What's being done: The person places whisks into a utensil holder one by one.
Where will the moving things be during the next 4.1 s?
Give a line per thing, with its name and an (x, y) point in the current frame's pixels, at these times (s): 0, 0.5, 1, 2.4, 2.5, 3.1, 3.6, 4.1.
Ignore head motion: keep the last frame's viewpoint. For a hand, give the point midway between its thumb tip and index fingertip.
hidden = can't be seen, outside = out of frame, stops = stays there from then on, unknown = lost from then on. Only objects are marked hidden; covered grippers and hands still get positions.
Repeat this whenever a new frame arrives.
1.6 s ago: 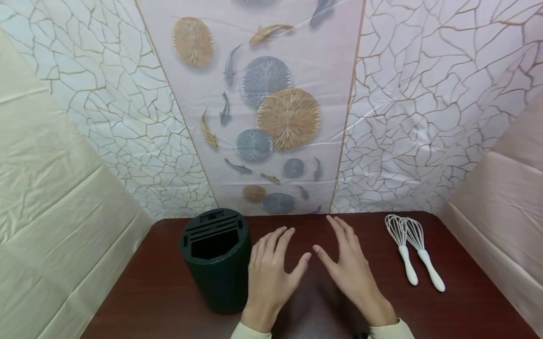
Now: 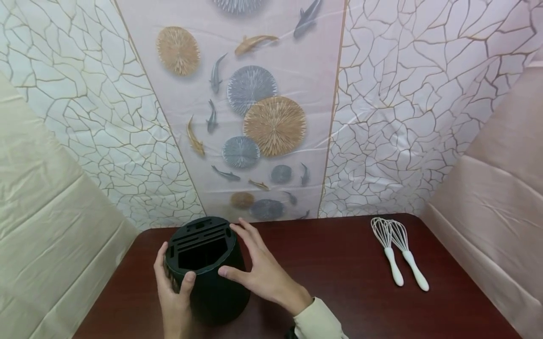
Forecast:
dark green cylindrical utensil holder: (209, 269) (209, 270) (209, 269) (258, 229) (261, 226) (273, 214) (274, 218) (274, 219)
left hand: (185, 251) (187, 251) (188, 250) (245, 206) (249, 202) (263, 189) (267, 190) (267, 192)

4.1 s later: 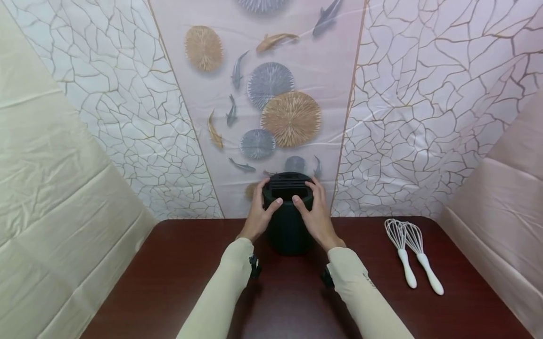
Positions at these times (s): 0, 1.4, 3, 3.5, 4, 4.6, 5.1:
white whisk: (401, 252) (401, 252) (401, 252) (393, 247) (390, 245) (379, 235) (371, 226)
right hand: (305, 188) (375, 206) unknown

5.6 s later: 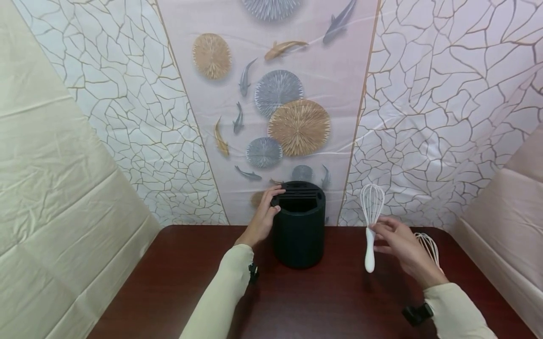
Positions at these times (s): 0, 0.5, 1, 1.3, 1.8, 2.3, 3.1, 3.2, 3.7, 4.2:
white whisk: (371, 229) (360, 219) (353, 212) (347, 206) (337, 194) (326, 185) (310, 170) (308, 170) (300, 165) (293, 165)
right hand: (374, 222) (365, 211) (357, 204) (352, 197) (342, 186) (331, 177) (315, 164) (314, 162) (306, 158) (299, 161)

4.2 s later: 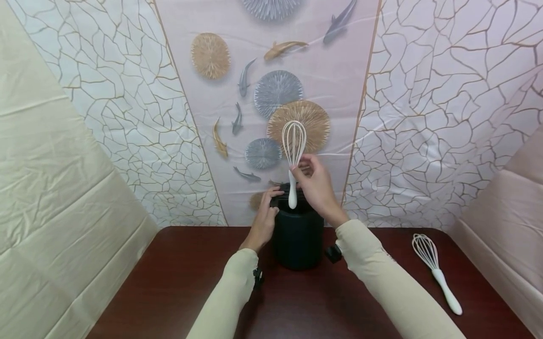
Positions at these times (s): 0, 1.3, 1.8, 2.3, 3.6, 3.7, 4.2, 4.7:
white whisk: (293, 166) (288, 193) (288, 197) (290, 196) (290, 202) stops
right hand: (298, 162) (292, 186) (287, 189) (291, 190) (322, 193) (331, 192) (374, 199) (401, 220)

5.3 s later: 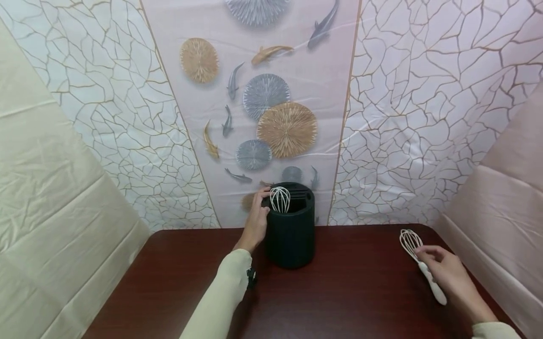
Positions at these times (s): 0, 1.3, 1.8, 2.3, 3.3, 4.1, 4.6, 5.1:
white whisk: (422, 265) hidden (416, 265) (410, 261) (396, 252) (374, 233) (365, 222) (359, 213)

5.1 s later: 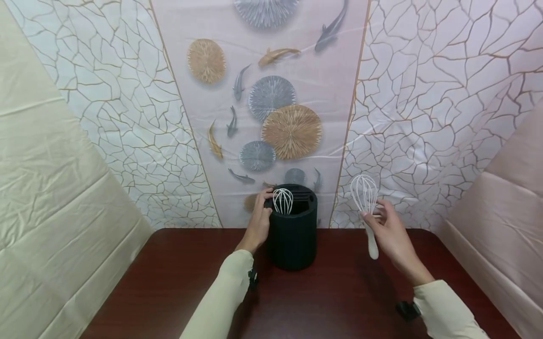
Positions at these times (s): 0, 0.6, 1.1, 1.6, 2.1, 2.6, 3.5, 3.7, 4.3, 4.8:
white whisk: (368, 218) (360, 205) (349, 192) (339, 182) (329, 173) (317, 172) (304, 196) (301, 197) (299, 201) (296, 203)
right hand: (370, 204) (363, 189) (353, 179) (346, 169) (338, 161) (325, 161) (310, 182) (305, 188) (300, 198) (309, 198)

